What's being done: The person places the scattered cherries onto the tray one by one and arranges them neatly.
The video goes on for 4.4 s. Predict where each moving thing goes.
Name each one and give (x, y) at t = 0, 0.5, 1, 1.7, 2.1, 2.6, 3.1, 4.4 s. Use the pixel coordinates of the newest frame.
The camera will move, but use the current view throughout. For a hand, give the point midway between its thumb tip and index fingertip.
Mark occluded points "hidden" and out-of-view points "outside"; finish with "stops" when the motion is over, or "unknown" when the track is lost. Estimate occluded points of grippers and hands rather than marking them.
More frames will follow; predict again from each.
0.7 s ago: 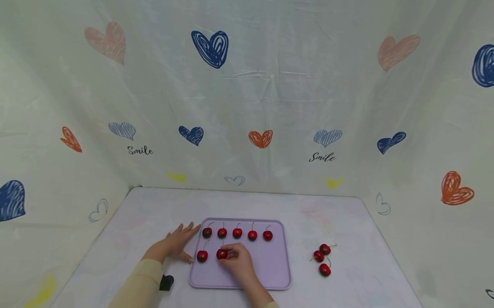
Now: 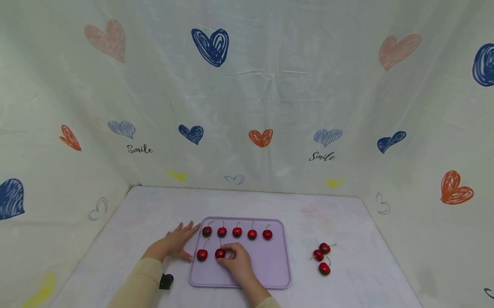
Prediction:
right hand: (216, 258) (216, 258) (215, 258) (215, 258) (214, 259) (214, 259) (214, 259) (249, 255)

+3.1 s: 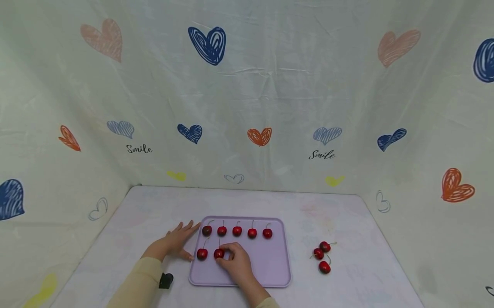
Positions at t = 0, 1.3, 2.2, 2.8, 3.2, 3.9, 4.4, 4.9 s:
red cherry: (324, 267) (324, 267) (324, 267) (324, 267) (325, 267) (324, 266) (320, 266) (296, 260)
right hand: (214, 258) (249, 254) (300, 265) (325, 268) (326, 270) (323, 269) (317, 267) (292, 263)

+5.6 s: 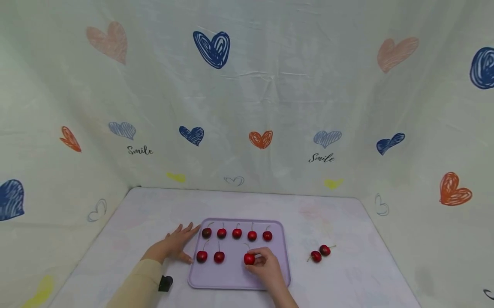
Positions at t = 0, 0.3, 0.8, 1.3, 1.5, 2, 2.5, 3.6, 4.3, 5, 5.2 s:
red cherry: (249, 259) (241, 256) stops
right hand: (245, 264) (236, 261) (233, 258) (232, 259) (231, 259) (232, 258) (232, 258) (232, 258) (232, 258) (237, 257) (251, 258)

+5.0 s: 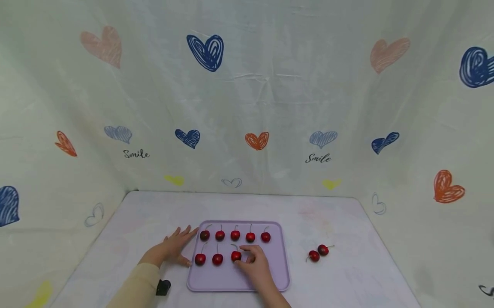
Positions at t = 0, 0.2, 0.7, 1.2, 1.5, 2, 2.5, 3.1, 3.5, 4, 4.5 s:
red cherry: (313, 256) (313, 256) (313, 256) (313, 256) (313, 256) (314, 256) (314, 256) (300, 257) (289, 258) (275, 257) (264, 256)
right hand: (235, 258) (249, 259) (280, 258) (302, 257) (310, 258) (310, 260) (311, 259) (294, 260) (281, 262) (268, 261) (259, 259)

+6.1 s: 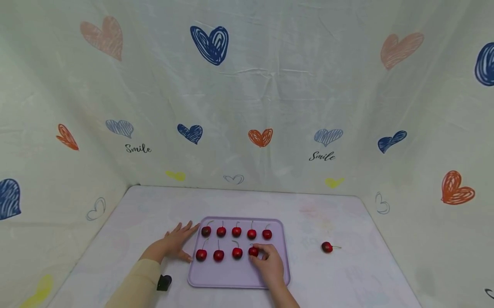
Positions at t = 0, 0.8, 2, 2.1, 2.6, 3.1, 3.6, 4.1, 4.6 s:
right hand: (249, 255) (250, 255) (269, 255) (274, 255) (301, 256) (319, 257) (328, 253) (327, 250) (323, 249)

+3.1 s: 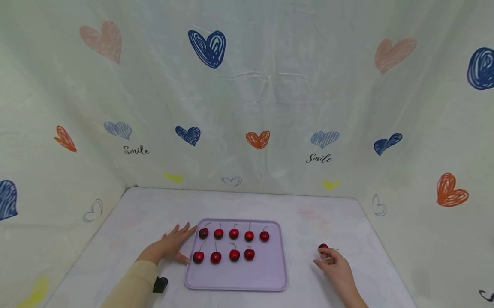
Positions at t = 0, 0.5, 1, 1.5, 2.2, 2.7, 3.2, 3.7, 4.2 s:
red cherry: (323, 247) (323, 247) (324, 248) (323, 248) (315, 251) (299, 251) (283, 254) (271, 257) (267, 258)
right hand: (316, 259) (326, 255) (324, 252) (320, 251) (311, 253) (294, 255) (279, 259) (268, 263) (265, 265)

